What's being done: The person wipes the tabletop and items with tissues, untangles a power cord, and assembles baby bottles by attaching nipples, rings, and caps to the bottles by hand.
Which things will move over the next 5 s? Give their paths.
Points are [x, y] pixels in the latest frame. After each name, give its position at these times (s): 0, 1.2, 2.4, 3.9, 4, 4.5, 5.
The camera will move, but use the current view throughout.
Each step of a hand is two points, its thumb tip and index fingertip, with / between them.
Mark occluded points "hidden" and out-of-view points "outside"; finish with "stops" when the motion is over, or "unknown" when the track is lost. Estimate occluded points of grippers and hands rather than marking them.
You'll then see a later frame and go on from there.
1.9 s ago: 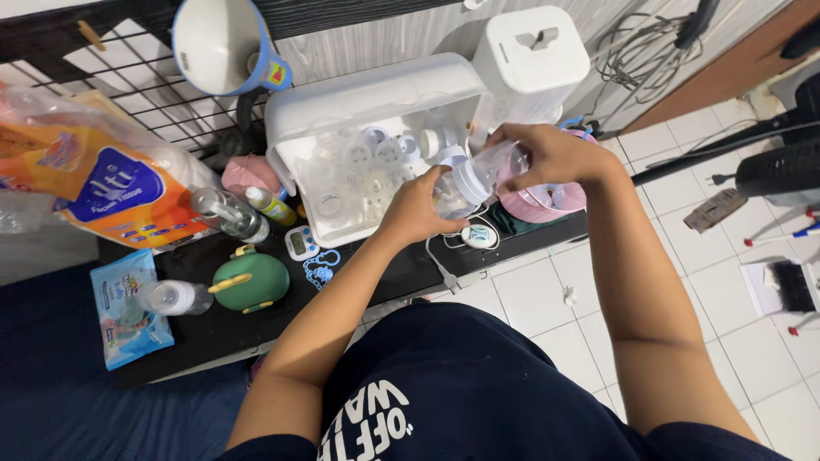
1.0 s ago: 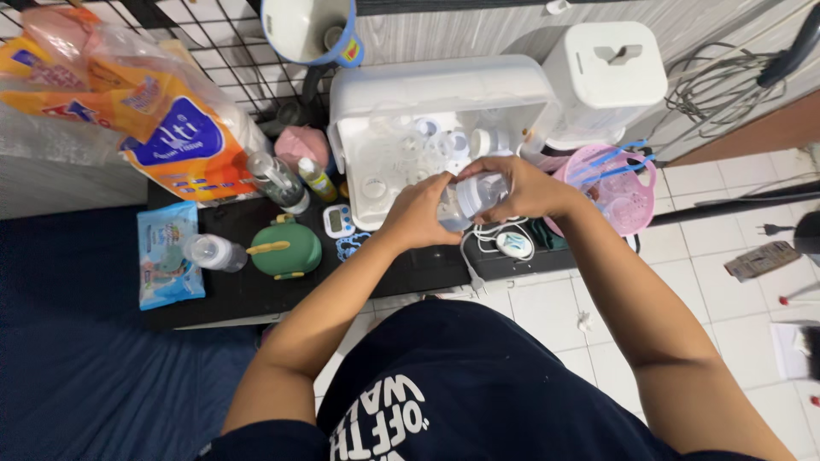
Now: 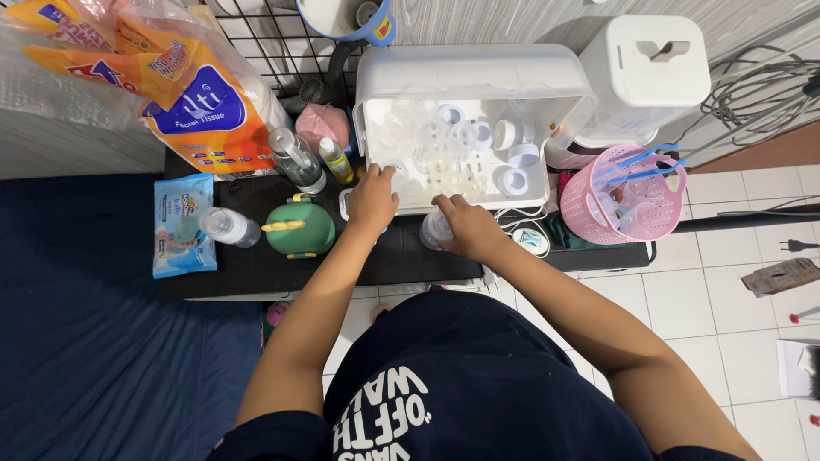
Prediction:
pale blue bottle ring: [511, 181] [533, 166] [492, 149] [459, 139] [453, 133] [433, 146] [479, 165]
clear silicone nipple: hidden [448, 174] [487, 145] [462, 141] [461, 138] [449, 158] [493, 164]
left hand: [395, 195]/[393, 171] [446, 185]/[449, 174] [491, 180]/[497, 116] [483, 162]/[470, 114] [477, 147]/[460, 119] [444, 138]/[446, 135] [392, 138]/[385, 131]
right hand: [445, 248]/[438, 203] [528, 170]/[532, 164] [514, 140]/[499, 135] [470, 154]/[465, 143] [463, 155]/[465, 148] [459, 169]/[467, 171] [492, 170]/[502, 174]

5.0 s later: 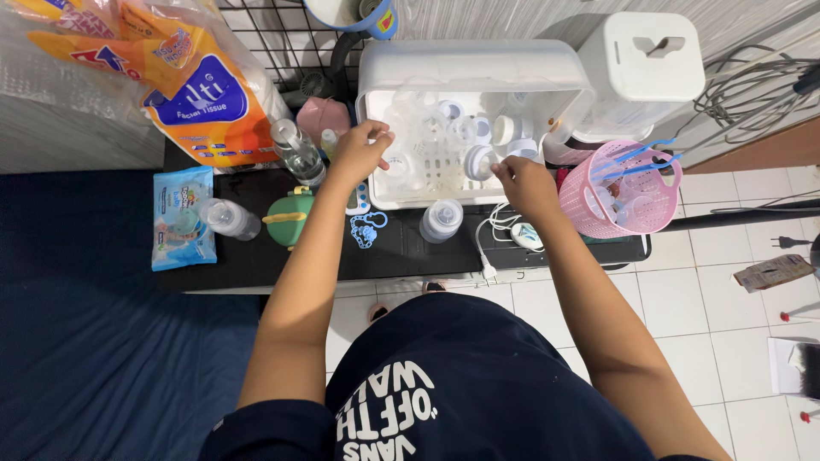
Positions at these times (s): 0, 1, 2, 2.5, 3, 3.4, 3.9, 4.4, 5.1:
clear baby bottle: [397, 166] [394, 161] [444, 182] [474, 157] [480, 167] [461, 136] [420, 126] [420, 131] [422, 138]
pale blue bottle ring: [479, 163] [495, 146] [465, 151] [492, 145] [500, 153] [481, 127] [442, 120] [443, 127] [450, 137]
clear silicone nipple: [493, 161] hidden [481, 136] [505, 128] [512, 133] [496, 117] [462, 109] [466, 121] [476, 128]
clear bottle cap: hidden hidden hidden hidden hidden hidden [560, 140] [501, 91] [480, 128]
left hand: [393, 135]/[386, 128] [412, 162]/[388, 151] [450, 165]/[450, 157] [489, 173]/[474, 139] [497, 184]/[466, 146] [480, 151]/[454, 114] [441, 144]/[426, 102] [441, 153]/[435, 108] [441, 167]/[444, 122]
right hand: [492, 167]/[503, 171] [519, 139]/[507, 136] [476, 166]/[481, 93] [488, 144]/[501, 89] [571, 149]/[582, 132] [636, 218]/[637, 198] [556, 158]/[567, 115] [508, 81]/[505, 76] [465, 158]/[467, 116]

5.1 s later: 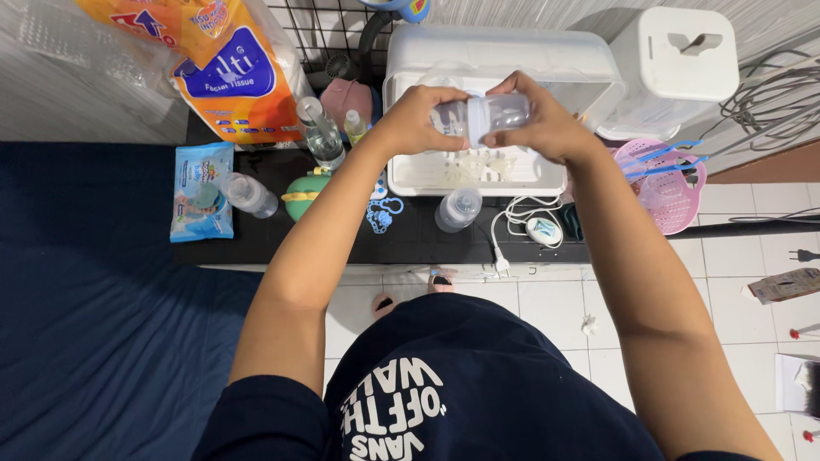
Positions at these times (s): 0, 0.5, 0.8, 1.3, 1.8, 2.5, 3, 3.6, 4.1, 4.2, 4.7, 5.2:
clear baby bottle: [448, 120] [464, 132] [468, 136] [461, 153] [409, 198] [414, 215] [422, 214] stops
pale blue bottle ring: [478, 120] [492, 134] [498, 135] [472, 148] [409, 191] [416, 211] [423, 210] stops
clear silicone nipple: [502, 114] [515, 133] [519, 136] hidden hidden hidden hidden hidden hidden hidden hidden hidden
clear bottle cap: [509, 113] [522, 131] [527, 136] [479, 144] [407, 187] [416, 209] [424, 208] stops
clear silicone nipple: hidden hidden hidden hidden [432, 166] [432, 166] [432, 161] [458, 131] [452, 132] [453, 133] [460, 112] [478, 105]
pale blue bottle ring: [544, 141] [544, 141] [544, 141] [544, 141] [544, 141] [544, 141] [544, 141] [538, 142] [534, 142] [531, 148] [499, 117] [501, 104]
left hand: [463, 152]/[469, 106] [472, 164]/[479, 115] [475, 168]/[484, 115] [470, 185]/[463, 131] [420, 209]/[402, 172] [410, 235]/[409, 192] [434, 169]/[437, 144] [473, 147]/[464, 104] [468, 151]/[451, 118] [469, 154]/[452, 120] [476, 126]/[464, 98] [485, 114]/[476, 94]
right hand: [489, 144]/[493, 101] [493, 165]/[502, 116] [491, 166]/[507, 116] [455, 173]/[475, 121] [510, 157]/[518, 144] [483, 169]/[478, 154] [501, 145]/[493, 152] [510, 137]/[517, 119] [536, 155]/[540, 142] [530, 162]/[539, 148] [510, 123]/[500, 128] [512, 113]/[510, 103]

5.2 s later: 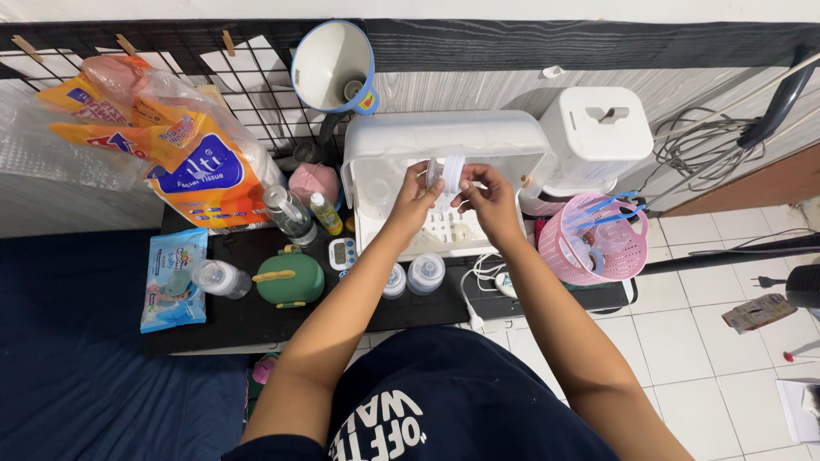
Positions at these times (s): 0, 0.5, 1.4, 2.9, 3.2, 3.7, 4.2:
clear silicone nipple: [436, 174] [462, 188] [477, 192] [491, 220] [517, 180] [509, 171] [505, 171]
pale blue bottle ring: [452, 175] [451, 189] [456, 200] [494, 229] [511, 182] [491, 182] [488, 189]
clear baby bottle: hidden hidden hidden [438, 199] [452, 189] [455, 194] [459, 199]
left hand: [441, 182]/[433, 164] [466, 205]/[437, 163] [475, 212]/[458, 181] [453, 219]/[432, 180] [449, 216]/[438, 175] [462, 215]/[443, 188] [469, 223]/[450, 178]
right hand: [464, 180]/[462, 172] [469, 187]/[465, 180] [488, 178]/[484, 185] [490, 199]/[493, 203] [544, 172]/[528, 170] [506, 181]/[506, 157] [484, 172]/[501, 150]

